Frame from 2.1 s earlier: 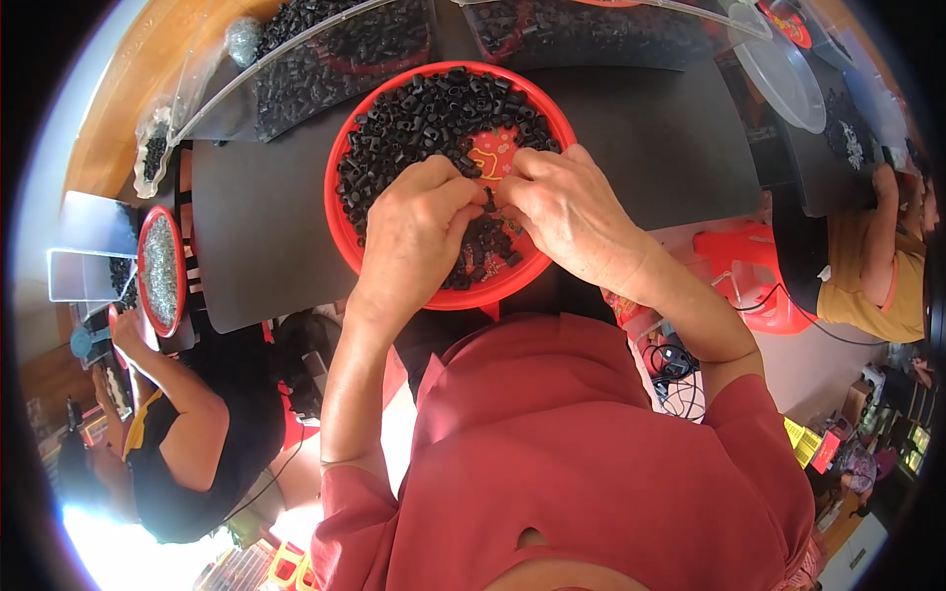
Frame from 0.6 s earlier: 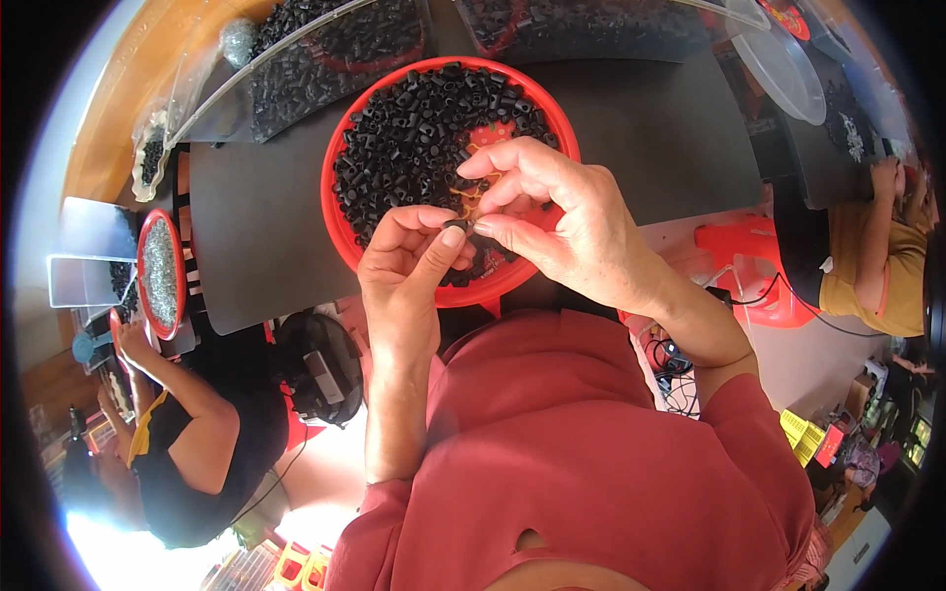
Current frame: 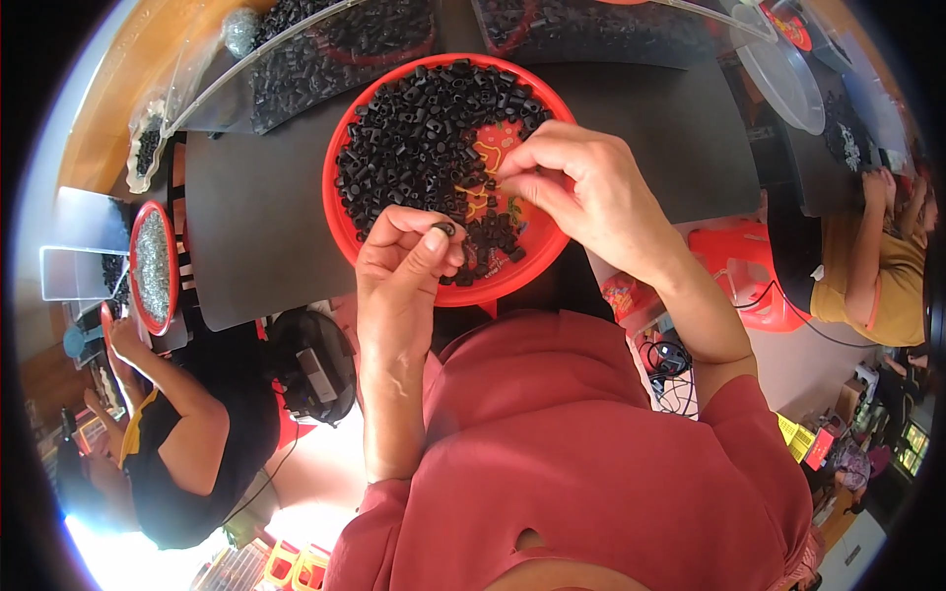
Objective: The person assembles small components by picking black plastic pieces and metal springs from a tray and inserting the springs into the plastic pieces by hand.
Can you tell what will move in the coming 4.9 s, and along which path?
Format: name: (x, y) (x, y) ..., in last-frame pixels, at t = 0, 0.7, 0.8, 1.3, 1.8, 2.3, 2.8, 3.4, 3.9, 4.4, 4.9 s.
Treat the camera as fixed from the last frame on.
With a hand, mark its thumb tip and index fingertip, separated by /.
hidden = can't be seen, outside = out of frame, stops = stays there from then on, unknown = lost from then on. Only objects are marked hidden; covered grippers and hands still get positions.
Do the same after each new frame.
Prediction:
black plastic piece: (445, 229) (439, 225) (439, 226) (437, 222) (443, 222) (448, 232) (459, 271) (462, 334) (468, 378) (471, 399) (524, 397)
small black plastic insert: hidden hidden hidden hidden (455, 218) (460, 227) (470, 266) hidden hidden hidden hidden
left hand: (438, 234)/(436, 223) (427, 230)/(427, 219) (429, 231)/(429, 218) (431, 228)/(428, 217) (439, 228)/(432, 217) (446, 238)/(438, 229) (454, 277)/(445, 268) (455, 337)/(447, 330) (469, 376)/(456, 379) (472, 393)/(466, 404) (516, 392)/(507, 397)
right hand: (516, 189)/(511, 176) (497, 192)/(513, 183) (498, 187)/(509, 185) (488, 179)/(487, 176) (470, 213)/(457, 208) (475, 228)/(465, 221) (486, 267)/(480, 255) (486, 343)/(480, 331) (482, 384)/(483, 379) (482, 410)/(491, 402) (529, 409)/(533, 397)

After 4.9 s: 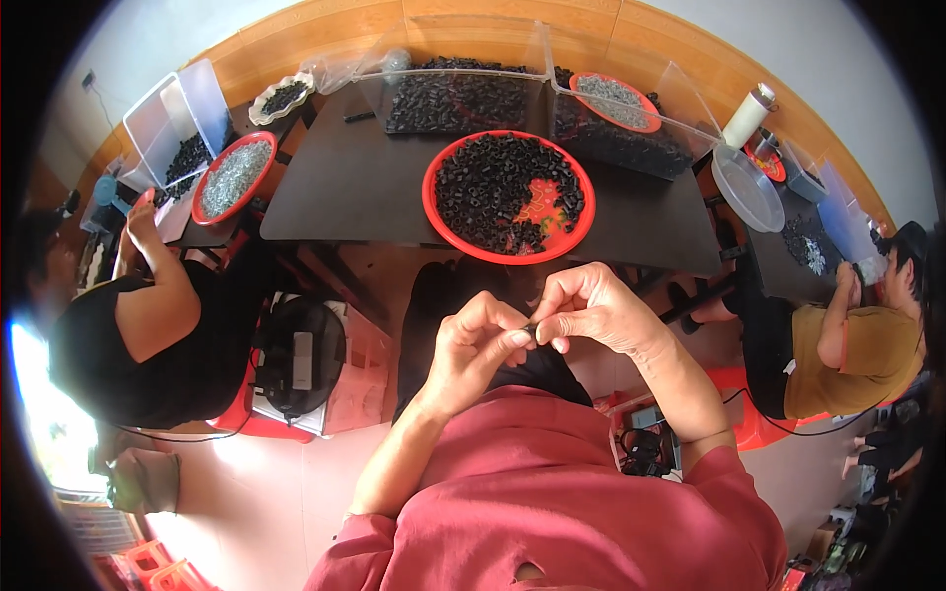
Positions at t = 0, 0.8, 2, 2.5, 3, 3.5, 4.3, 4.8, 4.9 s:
black plastic piece: (529, 329) outside hidden hidden hidden hidden hidden hidden hidden
black plastic piece: hidden hidden hidden (505, 215) (497, 195) (495, 188) (501, 195) (483, 172) (485, 171)
small metal spring: hidden hidden hidden hidden (519, 212) (516, 179) hidden hidden hidden
left hand: (522, 331)/(513, 332) (334, 29)/(321, 14) (498, 230)/(501, 223) (494, 218)/(496, 213) (493, 196)/(499, 188) (494, 188)/(494, 181) (498, 197)/(499, 189) (479, 173)/(482, 164) (479, 171)/(483, 164)
right hand: (534, 331)/(538, 327) (553, 241)/(553, 246) (545, 228)/(544, 222) (530, 243)/(537, 250) (526, 219)/(530, 218) (522, 186)/(516, 162) (518, 190)/(507, 145) (533, 209)/(533, 206) (534, 219)/(532, 218)

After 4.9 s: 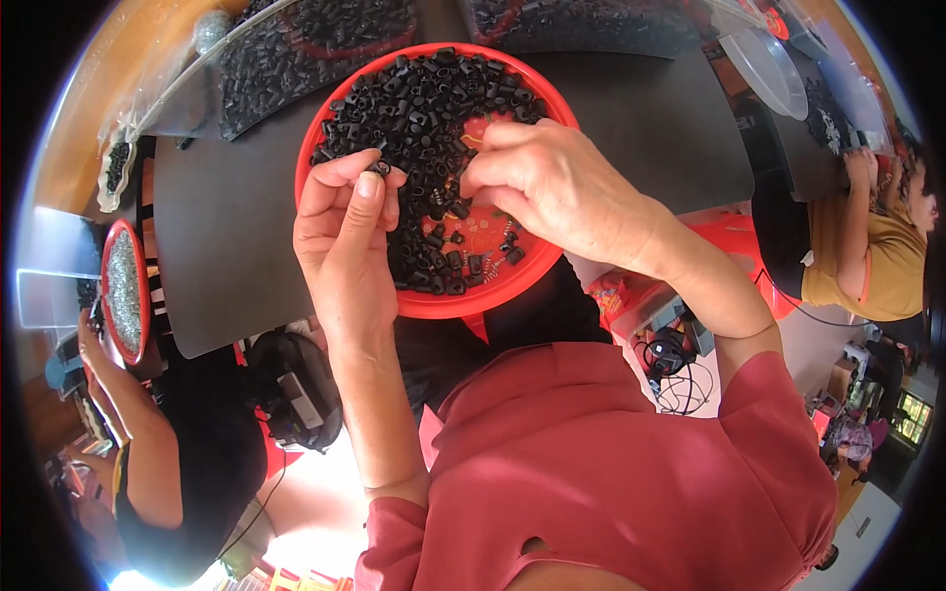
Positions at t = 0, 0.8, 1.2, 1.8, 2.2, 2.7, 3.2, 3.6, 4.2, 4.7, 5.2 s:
black plastic piece: (378, 168) (410, 178) (417, 179) (432, 190) (427, 194) outside hidden hidden hidden hidden hidden
black plastic piece: hidden hidden hidden hidden hidden hidden hidden (445, 204) (452, 187) (427, 180) (429, 177)
small metal spring: hidden hidden hidden hidden hidden hidden hidden hidden (481, 177) (452, 183) hidden
left hand: (367, 178)/(369, 155) (404, 181)/(399, 166) (411, 187)/(405, 174) (425, 193)/(424, 183) (424, 195)/(423, 185) (179, 34)/(173, 12) (370, 193)/(363, 180) (430, 211)/(433, 194) (452, 197)/(450, 175) (419, 185)/(412, 166) (420, 181)/(417, 169)
right hand: (487, 194)/(484, 191) (460, 182)/(466, 172) (437, 170)/(422, 160) (443, 194)/(454, 194) (438, 205)/(448, 200) (492, 164)/(498, 167) (464, 187)/(451, 189) (467, 175)/(470, 162) (494, 176)/(496, 175) (473, 180)/(458, 160) (469, 172)/(463, 148)

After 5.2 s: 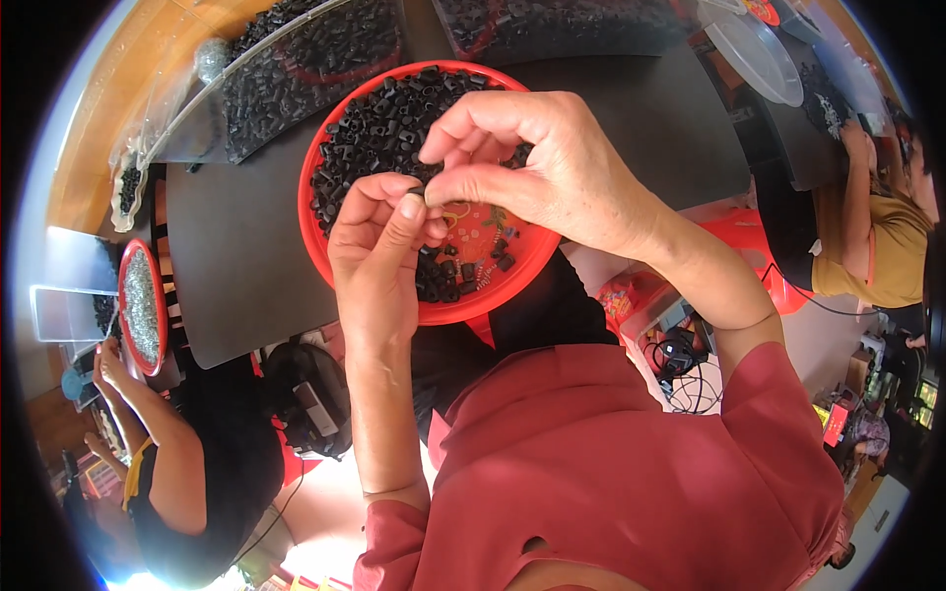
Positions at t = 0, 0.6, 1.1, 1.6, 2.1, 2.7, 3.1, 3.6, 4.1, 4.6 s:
black plastic piece: (417, 192) (395, 191) (398, 190) (401, 192) (405, 187) (427, 194) (433, 198) (461, 214) (472, 233) hidden
small black plastic insert: hidden hidden hidden (451, 191) (444, 183) (433, 172) (439, 190) hidden hidden hidden
left hand: (408, 197)/(405, 186) (380, 200)/(377, 188) (383, 197)/(381, 189) (387, 198)/(385, 190) (395, 198)/(412, 183) (413, 194)/(415, 183) (423, 203)/(421, 196) (453, 221)/(451, 220) (466, 233)/(462, 233) (62, 238)/(46, 224)
right hand: (451, 186)/(443, 163) (498, 207)/(515, 188) (493, 208)/(506, 187) (470, 192)/(479, 179) (414, 196)/(409, 193) (452, 183)/(450, 169) (452, 196)/(454, 192) (480, 221)/(490, 219) (478, 238)/(488, 232) (476, 195)/(495, 198)

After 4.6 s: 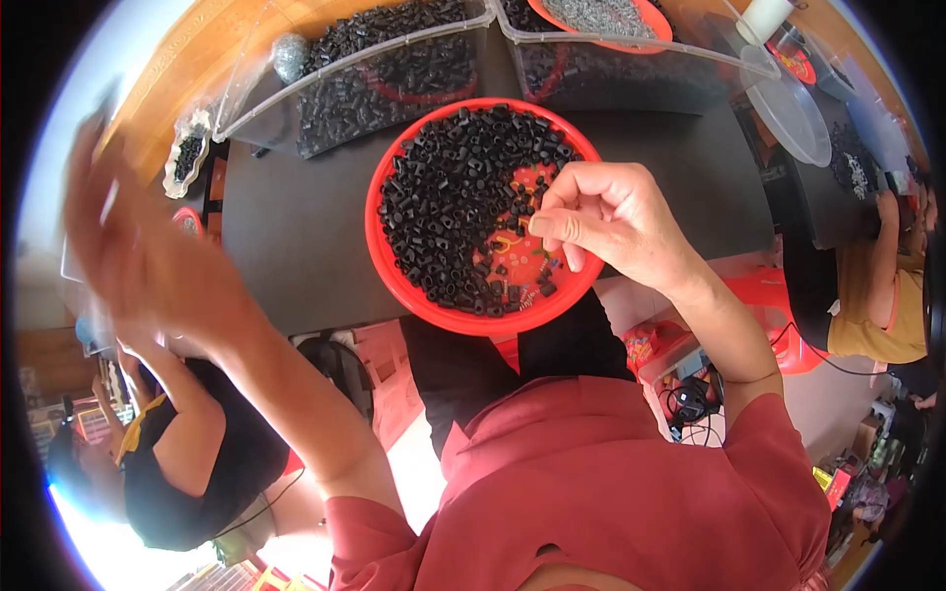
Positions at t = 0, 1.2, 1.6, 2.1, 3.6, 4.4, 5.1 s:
small metal spring: hidden hidden hidden hidden hidden (523, 222) (499, 233)
left hand: (142, 175)/(125, 157) (453, 249)/(451, 241) (446, 264)/(441, 254) (442, 266)/(437, 258) (474, 266)/(483, 252) (484, 253)/(489, 238) (475, 233)/(483, 216)
right hand: (534, 225)/(549, 230) (506, 247)/(511, 246) (498, 256)/(507, 257) (507, 251)/(518, 252) (495, 241)/(506, 219) (537, 220)/(528, 216) (515, 234)/(498, 192)

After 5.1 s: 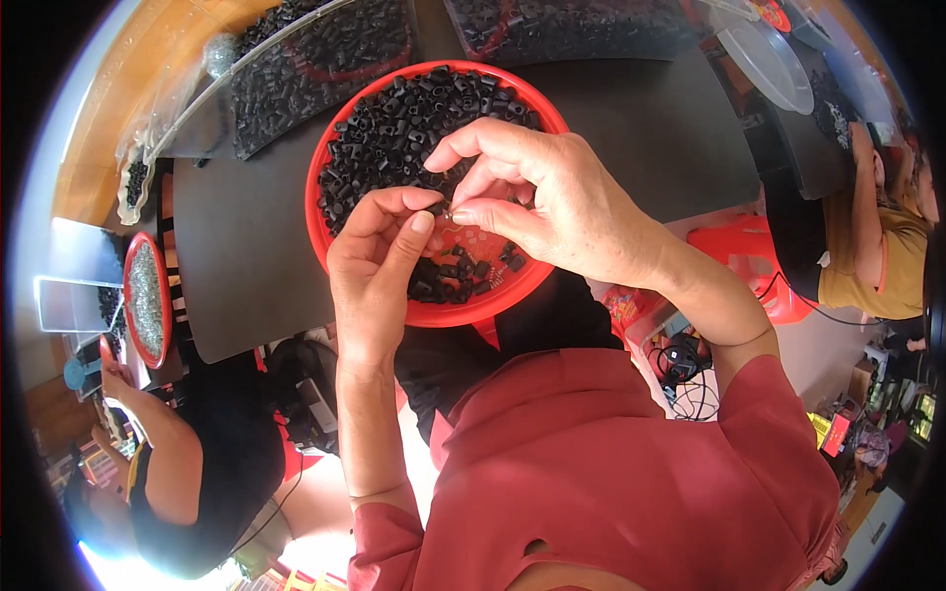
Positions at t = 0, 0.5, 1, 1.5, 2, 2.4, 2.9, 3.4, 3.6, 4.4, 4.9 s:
black plastic piece: (436, 208) (389, 216) hidden hidden hidden hidden (416, 229) (412, 231) (410, 227) (409, 249) (407, 238)
small metal spring: (449, 213) (466, 156) (595, 109) (587, 126) (584, 126) (580, 127) (524, 169) (457, 224) (438, 231) hidden hidden
left hand: (424, 215)/(431, 194) (378, 230)/(382, 196) unknown
right hand: (468, 211)/(443, 167) (482, 165)/(460, 128) (609, 119)/(599, 75) (600, 132)/(593, 91) (594, 130)/(590, 93) (592, 132)/(584, 97) (497, 250)/(442, 222) (476, 227)/(434, 187) (463, 229)/(424, 171) (490, 175)/(488, 159) (496, 211)/(505, 194)

